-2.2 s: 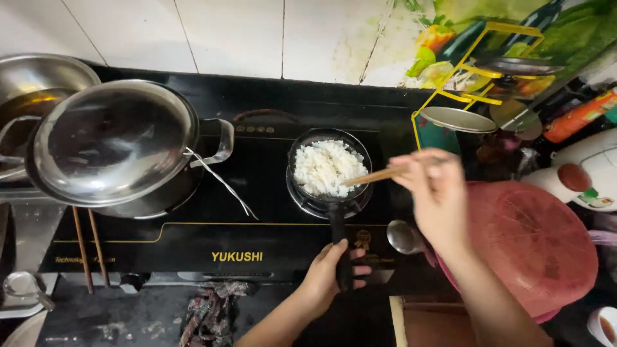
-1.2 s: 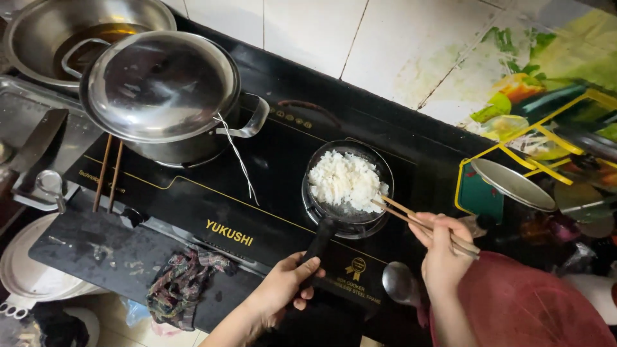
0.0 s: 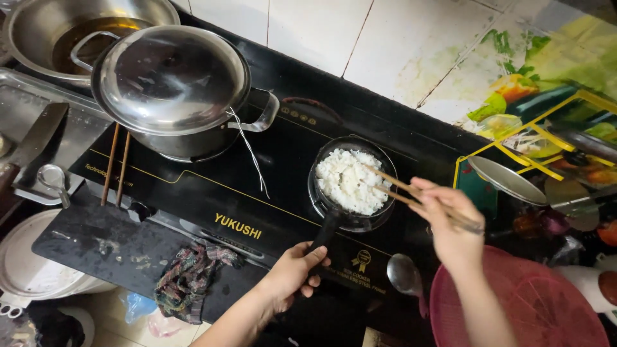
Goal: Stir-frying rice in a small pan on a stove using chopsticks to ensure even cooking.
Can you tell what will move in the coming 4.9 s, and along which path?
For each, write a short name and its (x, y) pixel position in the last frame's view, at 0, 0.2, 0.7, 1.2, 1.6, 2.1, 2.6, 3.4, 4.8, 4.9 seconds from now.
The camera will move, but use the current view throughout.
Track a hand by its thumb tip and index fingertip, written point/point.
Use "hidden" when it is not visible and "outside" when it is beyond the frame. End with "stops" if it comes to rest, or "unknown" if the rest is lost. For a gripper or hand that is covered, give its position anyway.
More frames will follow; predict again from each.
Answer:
pair of wooden chopsticks: (424, 201) (429, 194) (412, 200) (414, 203) (410, 205) (394, 210) (394, 203) (407, 220) (413, 203) (411, 203)
right hand: (424, 201)/(422, 197) (435, 190)/(435, 190) (427, 198)/(433, 197) (429, 197)/(433, 202) (422, 198)/(429, 196) (401, 205)/(402, 201) (403, 194)/(408, 189) (419, 211)/(420, 201) (428, 194)/(428, 191) (422, 194)/(425, 193)

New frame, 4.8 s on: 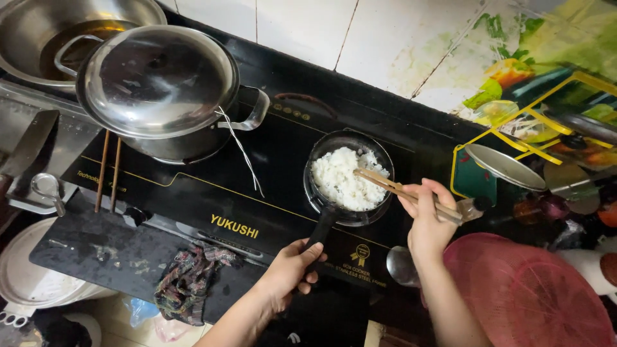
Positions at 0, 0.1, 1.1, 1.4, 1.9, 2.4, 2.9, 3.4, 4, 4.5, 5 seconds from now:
pair of wooden chopsticks: (409, 196) (406, 196) (395, 205) (374, 193) (397, 208) (412, 204) (417, 199) (405, 217) (428, 189) (423, 202) (418, 200)
right hand: (423, 186)/(423, 183) (416, 186)/(420, 185) (407, 201)/(406, 204) (386, 191)/(383, 191) (406, 209)/(403, 209) (424, 200)/(425, 200) (439, 192)/(438, 191) (412, 212)/(404, 211) (428, 171)/(421, 172) (424, 189)/(415, 186) (426, 188)/(427, 182)

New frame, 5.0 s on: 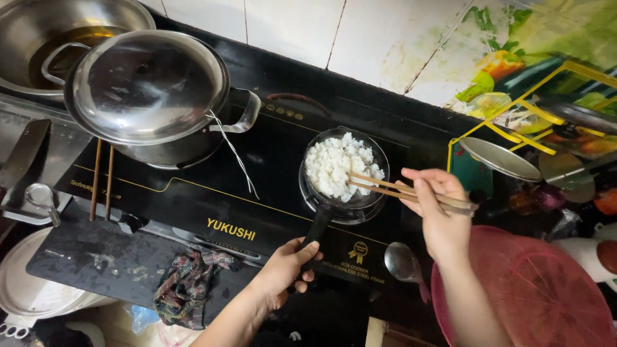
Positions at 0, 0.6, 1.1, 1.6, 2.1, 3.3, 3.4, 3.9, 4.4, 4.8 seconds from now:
pair of wooden chopsticks: (412, 195) (373, 217) (363, 219) (376, 207) (384, 224) (392, 205) (384, 216) (390, 211) (396, 206) (389, 191)
right hand: (419, 182)/(419, 176) (375, 224)/(366, 211) (359, 229)/(345, 225) (373, 217)/(361, 220) (380, 226)/(371, 231) (388, 210)/(381, 216) (378, 218)/(371, 231) (396, 212)/(395, 215) (406, 204)/(404, 209) (392, 191)/(389, 195)

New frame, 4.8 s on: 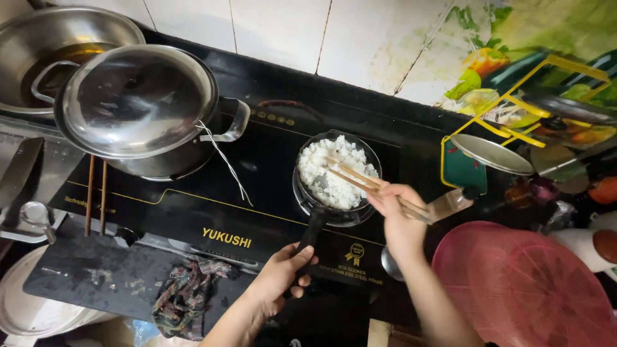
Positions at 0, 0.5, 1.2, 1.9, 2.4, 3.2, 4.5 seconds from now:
pair of wooden chopsticks: (380, 191) (355, 192) (369, 184) (368, 197) (357, 191) (403, 197) (412, 154)
right hand: (382, 191)/(380, 195) (356, 191)/(350, 197) (373, 182)/(370, 185) (369, 196)/(366, 201) (359, 190)/(355, 193) (399, 197)/(391, 198) (407, 151)/(399, 152)

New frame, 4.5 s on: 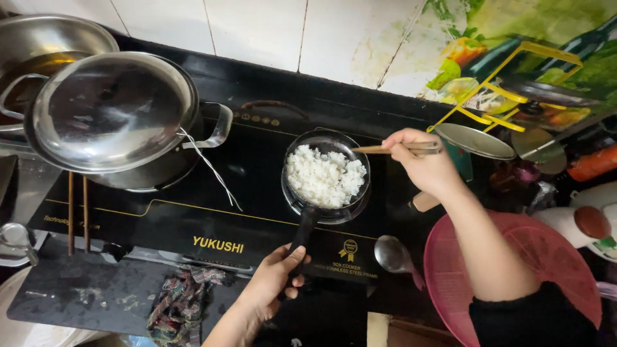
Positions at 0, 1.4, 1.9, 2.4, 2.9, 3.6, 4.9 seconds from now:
pair of wooden chopsticks: (397, 148) (339, 213) (351, 219) (405, 163) (391, 186) (384, 189) (341, 218)
right hand: (392, 146)/(384, 147) (337, 231)/(328, 235) (344, 228)/(338, 237) (397, 156)/(387, 153) (393, 177)/(395, 169) (393, 180)/(395, 182) (337, 229)/(333, 241)

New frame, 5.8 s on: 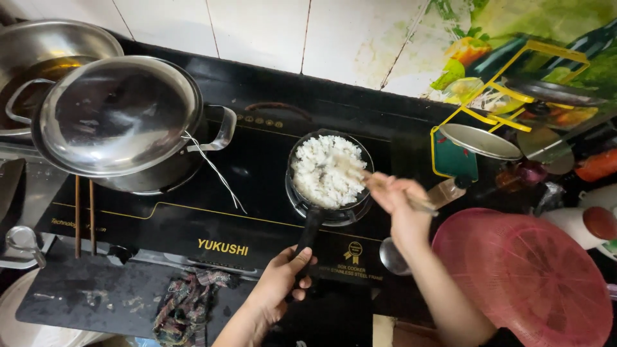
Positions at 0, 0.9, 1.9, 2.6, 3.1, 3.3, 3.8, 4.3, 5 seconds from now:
pair of wooden chopsticks: (385, 185) (371, 192) (393, 200) (379, 195) (402, 175) (402, 190) (382, 182) (376, 206) (374, 201)
right hand: (388, 185)/(390, 189) (376, 190)/(376, 195) (398, 195)/(398, 203) (372, 195)/(368, 203) (403, 173)/(395, 177) (393, 183)/(391, 190) (379, 185)/(379, 191) (381, 202)/(379, 211) (384, 201)/(384, 203)

